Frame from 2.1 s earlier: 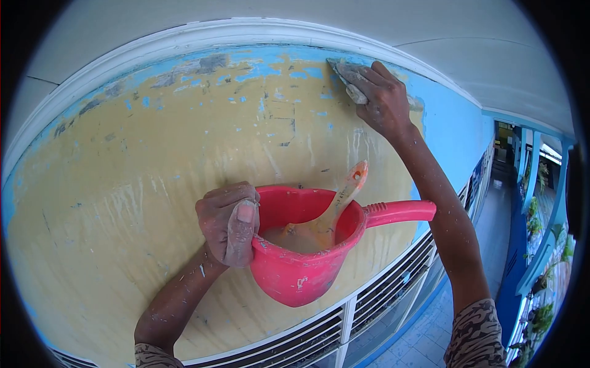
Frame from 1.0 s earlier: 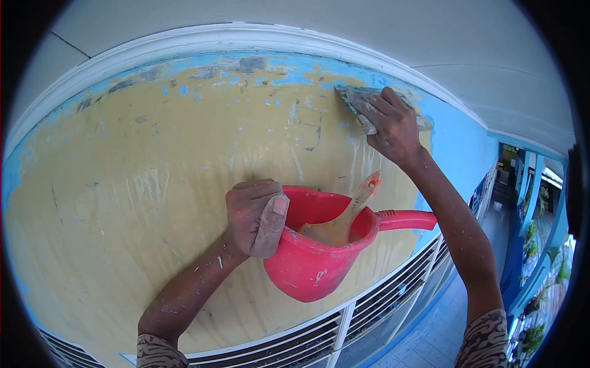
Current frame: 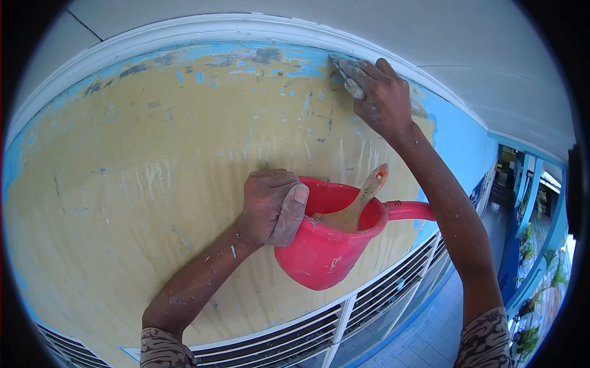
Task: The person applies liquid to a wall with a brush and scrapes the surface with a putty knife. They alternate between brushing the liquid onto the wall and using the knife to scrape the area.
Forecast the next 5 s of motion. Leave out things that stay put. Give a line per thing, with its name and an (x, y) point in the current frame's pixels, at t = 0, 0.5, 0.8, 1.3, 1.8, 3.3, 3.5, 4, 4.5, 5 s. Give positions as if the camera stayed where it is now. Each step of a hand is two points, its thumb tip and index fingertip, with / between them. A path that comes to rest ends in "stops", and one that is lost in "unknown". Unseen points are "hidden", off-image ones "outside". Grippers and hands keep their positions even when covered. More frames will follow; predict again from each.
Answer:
wide putty knife: (354, 76) (347, 87) (340, 88) (330, 90) (314, 75) (395, 96) (394, 116) (404, 97) (403, 108) (411, 101)
left hand: (304, 186)/(289, 206) (303, 187)/(289, 205) (305, 187)/(290, 207) (303, 188)/(289, 209) (303, 188)/(288, 209) (292, 191)/(280, 208) stops
right hand: (361, 98)/(344, 71) (347, 108)/(327, 80) (345, 107)/(321, 76) (337, 108)/(310, 78) (324, 97)/(298, 63) (396, 116)/(389, 89) (401, 126)/(390, 105) (409, 111)/(401, 93) (407, 120)/(400, 101) (413, 113)/(408, 102)

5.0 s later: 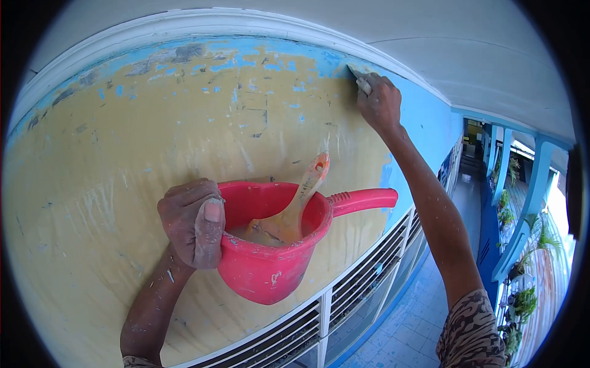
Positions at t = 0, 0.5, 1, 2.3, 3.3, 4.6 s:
red plastic dipper: (271, 242) (272, 243) (271, 241) (272, 241) (273, 241) (250, 223)
wide putty knife: (360, 80) (362, 85) (355, 97) (336, 96) (343, 72) (345, 71)
wooden-handled paintbrush: (296, 207) (296, 207) (297, 206) (297, 205) (297, 205) (273, 180)
left hand: (216, 202)/(208, 219) (217, 201)/(209, 219) (218, 201)/(209, 217) (218, 199)/(211, 216) (221, 197)/(212, 215) (185, 188)/(188, 211)
right hand: (364, 93)/(357, 81) (364, 100)/(355, 82) (364, 100)/(356, 86) (345, 109)/(333, 84) (351, 89)/(338, 66) (355, 84)/(345, 67)

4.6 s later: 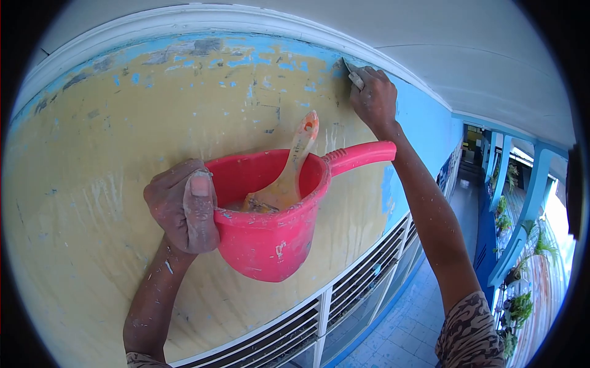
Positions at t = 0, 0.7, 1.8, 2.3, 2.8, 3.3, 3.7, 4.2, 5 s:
wide putty knife: (354, 74) (353, 85) (342, 69) (339, 84) (342, 73) (345, 70) (342, 74) (348, 71) (349, 74)
right hand: (362, 87)/(354, 70) (362, 96)/(353, 78) (347, 90)/(337, 67) (350, 94)/(336, 71) (352, 92)/(339, 68) (352, 88)/(341, 67) (352, 94)/(341, 72) (354, 87)/(345, 67) (356, 84)/(349, 67)

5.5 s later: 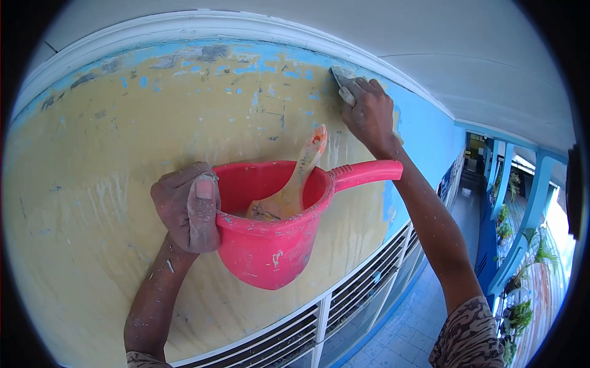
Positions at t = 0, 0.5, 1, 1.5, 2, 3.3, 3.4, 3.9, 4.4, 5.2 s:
red plastic dipper: (271, 223) (265, 224) (263, 220) (259, 223) (261, 227) (271, 226) (276, 225) (275, 226) (275, 228) (276, 232)
wide putty knife: (344, 86) (344, 83) (334, 82) (335, 83) (339, 82) (343, 80) (343, 79) (341, 75) (341, 84) (321, 69)
wooden-handled paintbrush: (296, 182) (293, 182) (291, 182) (287, 186) (289, 186) (297, 190) (301, 189) (302, 190) (302, 191) (302, 197)
left hand: (204, 177)/(203, 204) (196, 172)/(197, 202) (193, 168)/(194, 199) (200, 173)/(194, 199) (203, 175)/(197, 198) (214, 174)/(206, 201) (217, 175)/(209, 201) (221, 176)/(211, 199) (223, 177)/(212, 199) (233, 182)/(222, 204)
right hand: (353, 92)/(346, 79) (352, 100)/(341, 78) (345, 104)/(331, 79) (346, 98)/(332, 74) (353, 95)/(337, 75) (354, 95)/(338, 74) (356, 96)/(339, 74) (351, 95)/(337, 71) (355, 95)/(337, 72) (332, 89)/(317, 64)

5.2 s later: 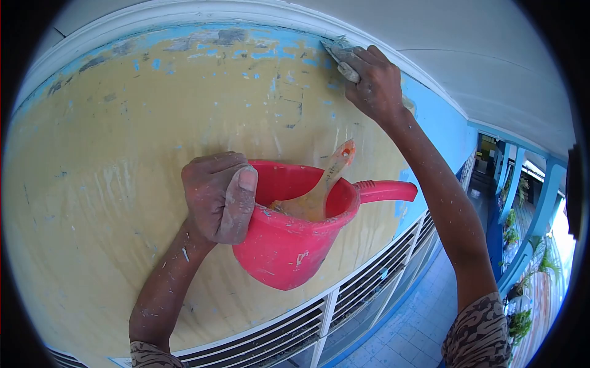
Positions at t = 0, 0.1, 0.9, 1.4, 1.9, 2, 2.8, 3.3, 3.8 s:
red plastic dipper: (293, 224) (293, 224) (292, 225) (288, 228) (285, 228) (280, 229) (282, 229) stops
wide putty knife: (341, 58) (340, 68) (333, 63) (331, 64) (333, 62) (337, 65) (347, 67) (349, 62) (344, 70)

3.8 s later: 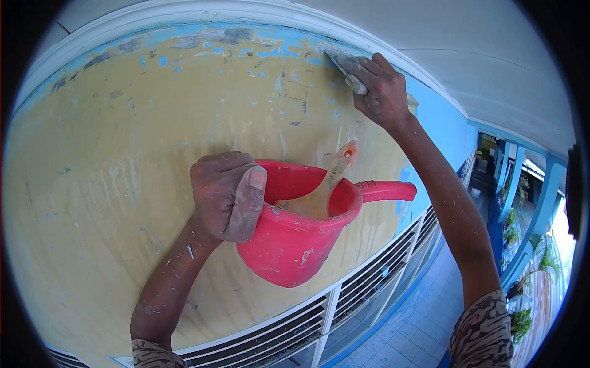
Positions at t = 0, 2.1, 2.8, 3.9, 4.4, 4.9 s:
red plastic dipper: (295, 222) (306, 225) (293, 281) outside outside outside
wide putty knife: (348, 69) hidden (354, 354) (369, 343) (364, 341) (371, 300)
wooden-handled paintbrush: (325, 187) (333, 183) (310, 250) (332, 354) (329, 357) outside
left hand: (260, 168)/(244, 192) (236, 180)/(231, 208) (246, 283)/(234, 289) outside outside outside
right hand: (358, 88)/(342, 60) (378, 367)/outside (372, 347)/(366, 345) (369, 343)/(361, 336) (372, 328)/(361, 328) (398, 309)/(389, 306)

